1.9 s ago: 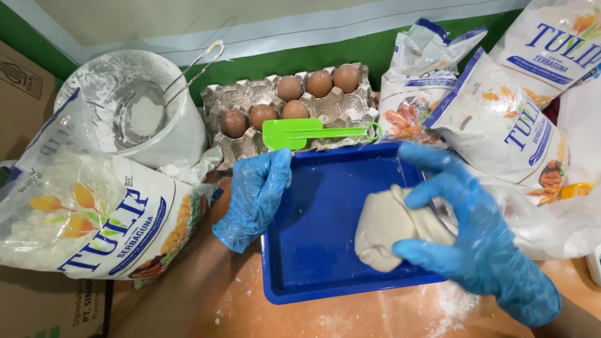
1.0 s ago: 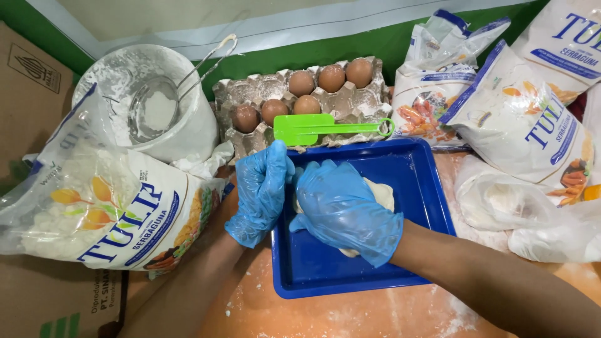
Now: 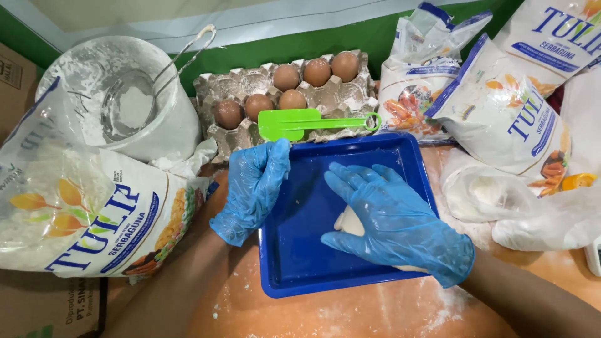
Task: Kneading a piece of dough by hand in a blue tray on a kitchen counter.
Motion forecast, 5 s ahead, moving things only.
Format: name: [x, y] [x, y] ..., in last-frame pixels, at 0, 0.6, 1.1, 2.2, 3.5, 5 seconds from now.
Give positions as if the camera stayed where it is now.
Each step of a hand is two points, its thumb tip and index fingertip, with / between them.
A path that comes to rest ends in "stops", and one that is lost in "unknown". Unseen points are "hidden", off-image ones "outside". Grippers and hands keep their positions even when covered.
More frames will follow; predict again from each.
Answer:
pale lump of dough: [374, 231] [378, 208] [382, 216] [384, 215] [407, 170] [340, 188]
left hand: [286, 145]/[282, 178] [286, 145]/[274, 180] [293, 149]/[273, 180] [307, 155]/[292, 173] [303, 153]/[292, 180] [312, 160]/[297, 183]
right hand: [328, 241]/[330, 176] [308, 253]/[318, 234] [367, 247]/[370, 213] [362, 205]/[364, 171] [410, 185]/[407, 142] [345, 183]/[332, 178]

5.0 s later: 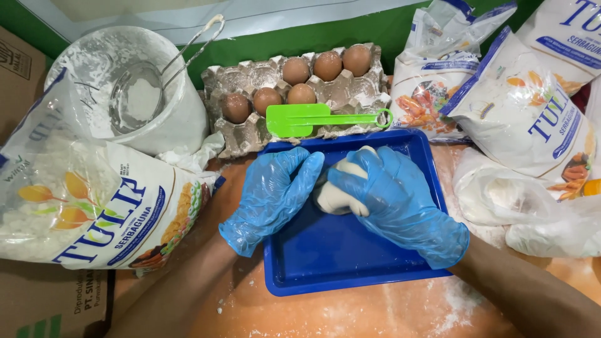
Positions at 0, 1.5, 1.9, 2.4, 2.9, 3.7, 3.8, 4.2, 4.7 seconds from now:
pale lump of dough: [347, 186] [401, 174] [384, 224] [339, 215] [346, 192] [331, 219] [324, 213] [342, 196] [387, 246]
left hand: [319, 157]/[303, 180] [284, 141]/[271, 173] [285, 164]/[275, 153] [267, 170]/[270, 162] [266, 170]/[270, 159] [270, 173]/[275, 166] [268, 178]/[276, 166] [265, 176]/[276, 173] [267, 175]/[276, 174]
right hand: [353, 181]/[339, 176] [377, 184]/[403, 124] [360, 252]/[396, 218] [305, 226]/[305, 196] [314, 167]/[312, 150] [303, 271]/[315, 189] [300, 253]/[308, 181] [320, 199]/[324, 157] [358, 292]/[382, 240]

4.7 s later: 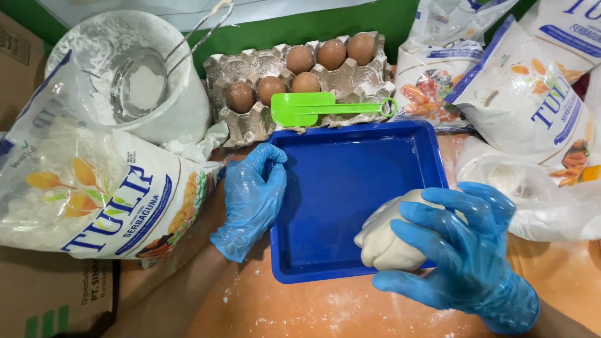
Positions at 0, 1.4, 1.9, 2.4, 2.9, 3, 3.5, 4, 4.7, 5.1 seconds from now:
pale lump of dough: [399, 232] [392, 224] [358, 215] [371, 186] [368, 211] [361, 202] [345, 180] [371, 222] [343, 206] [394, 161]
right hand: [370, 278]/[394, 225] [380, 241]/[383, 196] [317, 216]/[325, 172] [341, 174]/[353, 136] [351, 255]/[350, 187] [344, 245]/[346, 176] [322, 183]/[325, 168] [363, 246]/[375, 210] [328, 219]/[329, 166] [401, 151]/[418, 95]

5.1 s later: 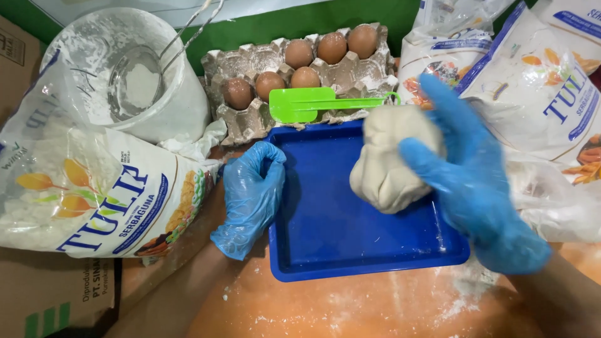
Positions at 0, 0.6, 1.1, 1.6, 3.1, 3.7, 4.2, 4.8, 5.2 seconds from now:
pale lump of dough: [394, 159] [398, 210] [388, 217] [356, 201] [410, 247] [352, 221] [409, 188] [382, 172] [365, 197]
right hand: [401, 148]/[420, 90] [389, 234]/[427, 187] [368, 259]/[385, 181] [328, 229]/[338, 171] [402, 282]/[402, 218] [318, 211]/[344, 181] [397, 158]/[390, 146] [387, 151]/[383, 119] [327, 270]/[313, 214]

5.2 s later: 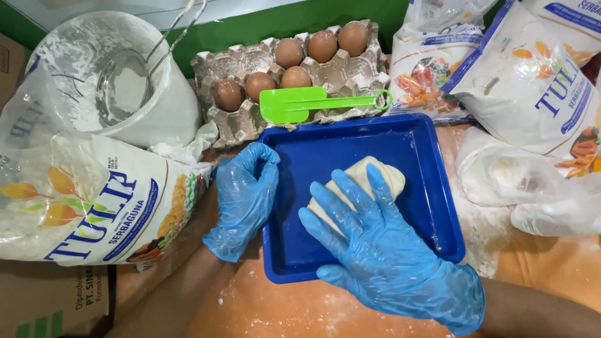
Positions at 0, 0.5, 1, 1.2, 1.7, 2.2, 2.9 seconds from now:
left hand: [269, 161]/[277, 162] [349, 232]/[328, 155] [349, 234]/[353, 148] [353, 238]/[355, 150] [370, 195]/[364, 204] [342, 195]/[347, 178] [357, 211]/[347, 168]
right hand: [320, 270]/[304, 214] [379, 248]/[372, 155] [359, 184]/[354, 152] [285, 162]/[285, 107] [364, 220]/[355, 148] [310, 157]/[263, 147] [371, 234]/[366, 156]

